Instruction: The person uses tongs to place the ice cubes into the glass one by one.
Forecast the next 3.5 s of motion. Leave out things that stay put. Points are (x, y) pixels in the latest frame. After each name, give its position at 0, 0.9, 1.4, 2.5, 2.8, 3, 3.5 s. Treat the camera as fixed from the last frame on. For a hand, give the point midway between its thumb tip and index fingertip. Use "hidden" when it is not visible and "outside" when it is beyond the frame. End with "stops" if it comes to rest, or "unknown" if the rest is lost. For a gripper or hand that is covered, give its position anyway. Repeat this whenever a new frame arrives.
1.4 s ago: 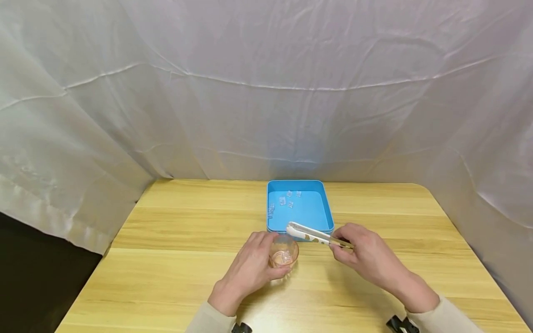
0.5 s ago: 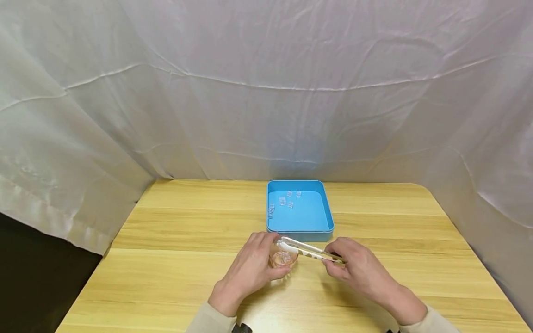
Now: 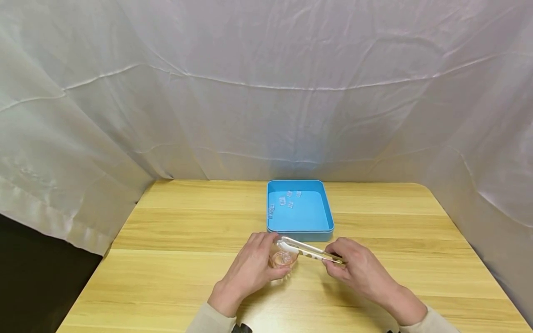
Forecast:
white patterned tongs: (310, 251) (311, 251) (311, 251) (318, 237) (320, 218) (319, 212) (312, 204)
right hand: (327, 260) (326, 260) (327, 260) (333, 245) (334, 227) (332, 221) (326, 212)

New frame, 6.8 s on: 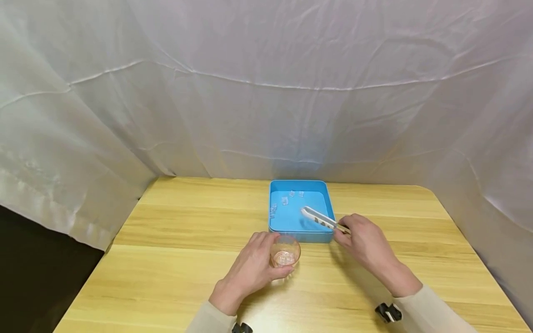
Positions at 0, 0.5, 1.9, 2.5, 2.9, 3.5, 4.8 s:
white patterned tongs: (326, 221) (327, 231) (318, 253) (318, 254) (318, 254) (318, 254) (318, 218)
clear ice cube: (304, 211) (301, 219) (288, 242) hidden hidden hidden hidden
right hand: (339, 229) (341, 241) (332, 263) (331, 263) (331, 263) (331, 264) (330, 227)

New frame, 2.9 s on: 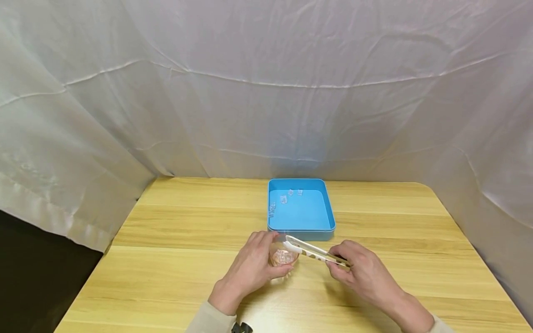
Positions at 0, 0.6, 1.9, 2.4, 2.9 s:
white patterned tongs: (316, 253) (317, 252) (317, 217) (312, 211) (307, 213)
right hand: (330, 262) (330, 262) (329, 225) (325, 220) (321, 220)

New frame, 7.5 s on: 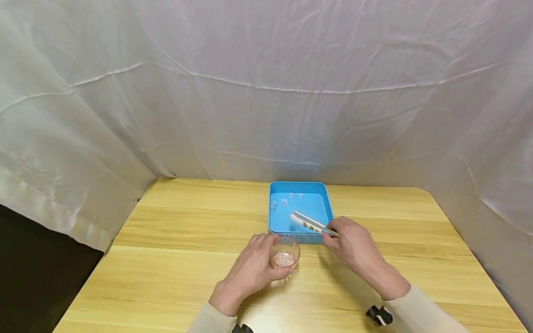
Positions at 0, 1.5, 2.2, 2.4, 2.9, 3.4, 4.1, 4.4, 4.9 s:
white patterned tongs: (315, 225) (310, 250) (311, 253) (311, 252) (312, 253) (312, 253) (312, 246) (312, 240) (308, 226)
clear ice cube: (293, 216) (282, 240) (282, 242) (282, 242) hidden hidden hidden hidden hidden
right hand: (328, 234) (324, 259) (325, 261) (325, 261) (325, 262) (325, 262) (327, 256) (325, 249) (321, 235)

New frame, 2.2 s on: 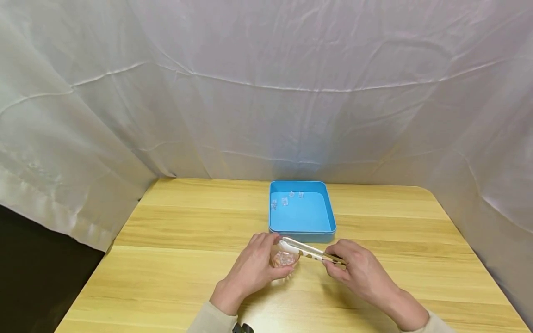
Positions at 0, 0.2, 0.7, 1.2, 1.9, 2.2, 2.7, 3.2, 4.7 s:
white patterned tongs: (311, 252) (312, 251) (312, 252) (312, 252) (312, 245) (312, 239) (309, 225) (309, 214) (291, 212)
right hand: (325, 260) (326, 260) (325, 261) (326, 261) (328, 255) (326, 248) (321, 234) (320, 224) (301, 221)

